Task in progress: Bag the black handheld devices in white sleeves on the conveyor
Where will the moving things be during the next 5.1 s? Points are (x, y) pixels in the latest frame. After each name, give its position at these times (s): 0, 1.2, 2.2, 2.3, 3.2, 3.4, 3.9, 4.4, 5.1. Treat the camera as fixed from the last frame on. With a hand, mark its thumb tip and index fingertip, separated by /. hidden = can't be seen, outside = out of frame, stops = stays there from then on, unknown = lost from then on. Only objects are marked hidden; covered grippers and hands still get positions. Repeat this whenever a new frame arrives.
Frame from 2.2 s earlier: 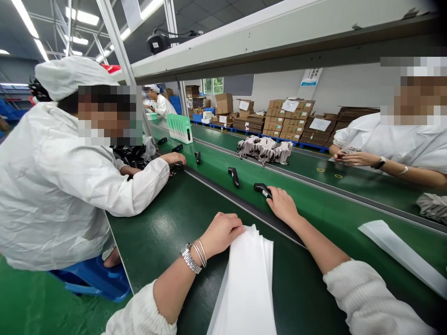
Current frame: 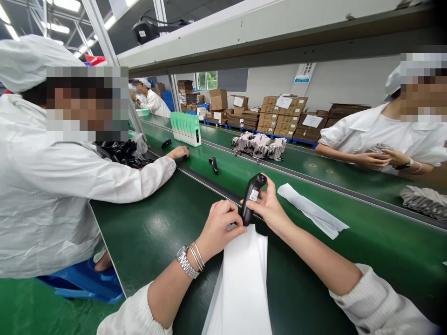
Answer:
black handheld device: (214, 165) (214, 165) (214, 165) (214, 165) (214, 165) (214, 165) (268, 185) (251, 193) hidden
white sleeve: (244, 277) (259, 246) (391, 244) stops
white sleeve: hidden hidden (242, 279) (242, 279) (242, 279) (242, 279) (242, 279) (244, 284) (228, 281)
left hand: (246, 227)/(240, 228) (228, 204)/(226, 211) (233, 216)/(233, 220) (233, 216)/(233, 220) (233, 219)/(233, 223) (233, 220)/(234, 223) (233, 222)/(229, 228) (238, 221)/(235, 223) (231, 210)/(232, 215)
right hand: (248, 202)/(262, 175) (248, 196)/(243, 199) (253, 206)/(250, 206) (253, 206)/(251, 207) (252, 207)/(250, 207) (252, 208)/(251, 208) (272, 194)/(271, 184) (248, 198)/(264, 174) (234, 208)/(229, 217)

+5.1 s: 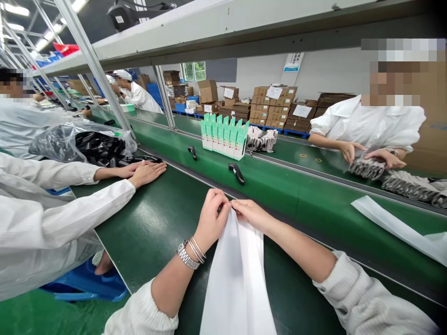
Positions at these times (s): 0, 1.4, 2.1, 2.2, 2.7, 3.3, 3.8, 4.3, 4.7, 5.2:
black handheld device: (237, 172) (252, 182) (240, 224) (241, 222) (249, 211) (261, 195) hidden hidden hidden hidden
black handheld device: (192, 153) (192, 153) (192, 153) (192, 153) (192, 153) (192, 153) (192, 153) (192, 153) (251, 173) (252, 191)
white sleeve: (229, 268) (404, 237) stops
white sleeve: hidden (236, 272) (234, 286) (235, 291) (236, 289) (257, 273) (289, 270) (297, 204) (390, 217) (390, 217)
left hand: (228, 203)/(229, 208) (233, 211)/(234, 215) (234, 207)/(230, 212) (239, 220)/(232, 223) (238, 256)/(235, 257) (248, 234)/(239, 234) (245, 205)/(243, 209) (234, 217)/(227, 214) (235, 215)/(237, 222) (242, 217)/(243, 220)
right hand: (231, 201)/(226, 210) (250, 185)/(259, 167) (235, 201)/(232, 196) (239, 197)/(236, 193) (250, 188)/(247, 185) (267, 178)/(268, 168) (245, 197)/(235, 204) (274, 174)/(273, 182) (253, 179)/(253, 171) (249, 198)/(261, 170)

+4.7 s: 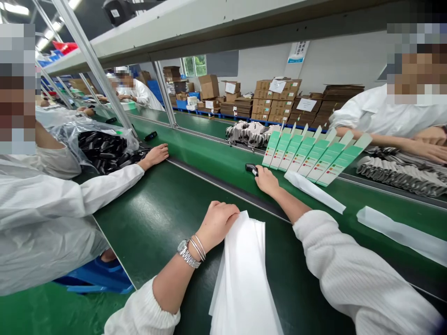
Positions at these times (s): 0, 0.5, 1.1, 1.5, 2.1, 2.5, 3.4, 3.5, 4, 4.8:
black handheld device: (253, 170) (254, 189) hidden hidden hidden hidden hidden hidden hidden hidden
white sleeve: (246, 270) (249, 273) (279, 189) (379, 222) stops
left hand: (237, 213)/(239, 220) (244, 215)/(244, 218) (225, 197)/(225, 202) (224, 199)/(225, 203) (226, 202)/(228, 205) stops
right hand: (255, 177)/(255, 168) (250, 196)/(263, 167) (264, 164)/(263, 171) (252, 196)/(250, 200) stops

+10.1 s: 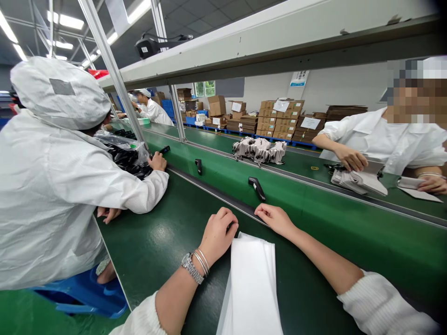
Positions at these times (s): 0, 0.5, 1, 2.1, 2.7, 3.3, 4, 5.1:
black handheld device: (257, 188) (257, 188) (273, 193) (261, 202) hidden hidden hidden hidden
black handheld device: (198, 167) (198, 167) (198, 167) (198, 167) (198, 167) (198, 167) (254, 197) hidden
white sleeve: (254, 285) (254, 285) (254, 285) (254, 286) (266, 267) (441, 267) stops
white sleeve: hidden hidden hidden hidden hidden (252, 290) (251, 285) (283, 198)
left hand: (235, 224)/(238, 226) (235, 225)/(237, 228) (244, 243)/(235, 239) (247, 235)/(244, 237) (234, 216)/(234, 221) (242, 236)/(237, 243) (245, 236)/(240, 236) (235, 219)/(233, 225)
right hand: (259, 212)/(256, 216) (259, 212)/(257, 216) (275, 199)/(275, 194) (254, 209)/(266, 179) (247, 214)/(241, 221) (262, 200)/(259, 192) (253, 203)/(262, 180) (267, 176)/(267, 181)

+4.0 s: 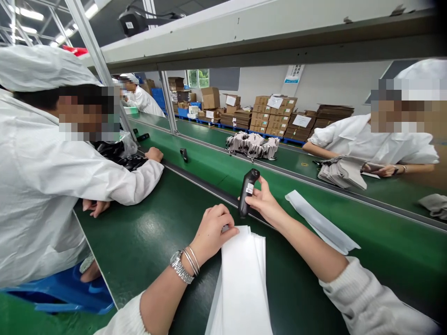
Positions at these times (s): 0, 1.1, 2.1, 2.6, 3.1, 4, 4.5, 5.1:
black handheld device: (184, 154) (184, 154) (184, 154) (184, 154) (184, 154) (229, 175) (239, 178) (239, 209)
white sleeve: (242, 279) (275, 194) (394, 240) stops
left hand: (236, 230)/(232, 231) (227, 215)/(225, 221) (231, 224)/(229, 230) (234, 227)/(230, 232) (238, 226)/(233, 235) (239, 229)/(235, 236) (238, 229)/(234, 230) (240, 230)/(239, 233)
right hand: (245, 198)/(255, 175) (260, 171)/(259, 177) (247, 209)/(243, 213) (247, 209)/(242, 213) (246, 209)/(242, 213) (234, 186)/(235, 181) (240, 188)/(248, 171) (239, 217)/(242, 194)

